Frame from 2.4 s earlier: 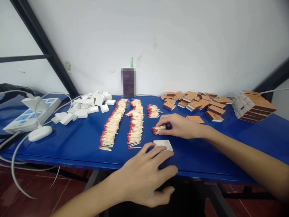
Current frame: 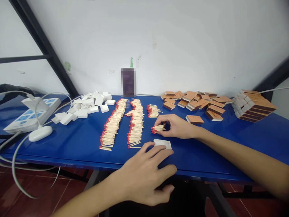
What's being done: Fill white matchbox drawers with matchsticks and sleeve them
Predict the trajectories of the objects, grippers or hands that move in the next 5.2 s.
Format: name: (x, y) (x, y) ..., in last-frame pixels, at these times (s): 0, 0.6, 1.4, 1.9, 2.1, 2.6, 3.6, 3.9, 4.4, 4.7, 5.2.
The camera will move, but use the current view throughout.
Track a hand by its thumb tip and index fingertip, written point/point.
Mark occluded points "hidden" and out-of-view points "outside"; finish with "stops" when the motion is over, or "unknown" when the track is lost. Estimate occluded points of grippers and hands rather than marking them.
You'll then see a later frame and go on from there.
bunch of red-tipped matchsticks: (158, 129) (158, 128) (159, 127) (158, 134) (158, 138) (161, 139) (162, 141) stops
left hand: (172, 186)/(173, 171) (172, 184)/(173, 166) (172, 182)/(173, 165) (172, 198)/(172, 189) (171, 201)/(171, 191) (172, 196)/(171, 187) (173, 194)/(170, 183) (165, 165)/(162, 167) (161, 156)/(156, 157) (161, 152)/(158, 159) (156, 143)/(155, 144)
right hand: (159, 132)/(156, 130) (160, 132)/(155, 130) (159, 130)/(156, 128) (158, 139)/(154, 136) (158, 142)/(155, 139) (162, 143)/(157, 142) (168, 144)/(164, 145) (168, 139)/(167, 139) (158, 145)/(163, 145) (160, 143)/(168, 145) (170, 135)/(170, 138)

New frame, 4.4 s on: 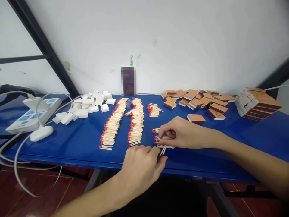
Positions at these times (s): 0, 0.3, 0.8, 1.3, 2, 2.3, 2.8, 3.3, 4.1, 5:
left hand: (162, 155)/(157, 157) (162, 152)/(159, 158) (157, 143)/(155, 143) (162, 134)/(160, 135) (159, 144)/(160, 141) (161, 142)/(164, 141) (161, 142)/(165, 139) (163, 152)/(165, 136) (162, 152)/(156, 150) (155, 144)/(159, 146)
right hand: (159, 144)/(164, 144) (161, 142)/(169, 144) (170, 134)/(171, 137) (177, 145)/(174, 138) (171, 145)/(165, 139) (168, 144)/(164, 140) (168, 140)/(170, 142) (168, 140)/(170, 141) (168, 146)/(164, 140) (165, 149)/(170, 145)

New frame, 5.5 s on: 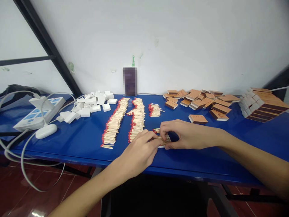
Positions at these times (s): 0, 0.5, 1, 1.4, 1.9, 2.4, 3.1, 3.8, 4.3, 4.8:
white matchbox drawer: (163, 142) (163, 140) (163, 141) (163, 140) (164, 139) (164, 136) (163, 138) (162, 141) stops
left hand: (157, 144)/(165, 145) (159, 146)/(160, 134) (160, 146)/(162, 139) (158, 145)/(164, 139) (159, 146)/(162, 137) (159, 146)/(161, 137) (159, 146)/(162, 137) (156, 145)/(167, 141) (158, 145)/(164, 141) (158, 144)/(161, 144)
right hand: (165, 149)/(167, 143) (165, 149)/(163, 139) (165, 149)/(162, 141) (165, 148)/(162, 141) (166, 144)/(164, 137) (166, 143)/(166, 136) (165, 144)/(167, 139) (162, 129)/(159, 127) (162, 139)/(166, 139) (163, 139)/(166, 141)

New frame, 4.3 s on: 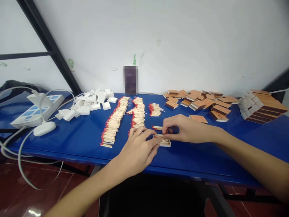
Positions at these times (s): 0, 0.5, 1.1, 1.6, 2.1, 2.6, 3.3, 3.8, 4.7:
right hand: (162, 139)/(166, 139) (163, 138)/(166, 140) (165, 139)/(166, 144) (163, 143)/(167, 144) (164, 139)/(162, 140) (164, 139)/(163, 141) (162, 140)/(164, 139) (161, 127)/(161, 127) (161, 128)/(163, 129)

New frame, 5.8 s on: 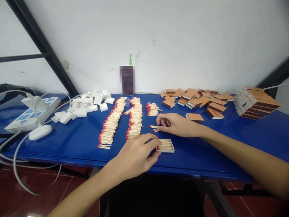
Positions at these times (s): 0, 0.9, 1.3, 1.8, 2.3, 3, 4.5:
white matchbox drawer: (165, 146) (165, 145) (164, 144) (161, 141) stops
bunch of red-tipped matchsticks: (165, 145) (164, 145) (163, 144) (161, 141) stops
small bunch of a few matchsticks: (155, 128) (156, 128) (158, 131) (159, 130) (160, 130) (158, 136) (158, 137)
left hand: (158, 151)/(162, 146) (158, 151)/(161, 146) (157, 150)/(160, 144) (155, 146)/(158, 140) (154, 145)/(159, 135) (154, 145)/(157, 134) (155, 144)/(157, 140)
right hand: (157, 129)/(160, 127) (155, 129)/(157, 129) (157, 133)/(162, 133) (158, 130)/(163, 134) (161, 131)/(168, 135) (159, 138)/(165, 141) (162, 137)/(164, 141)

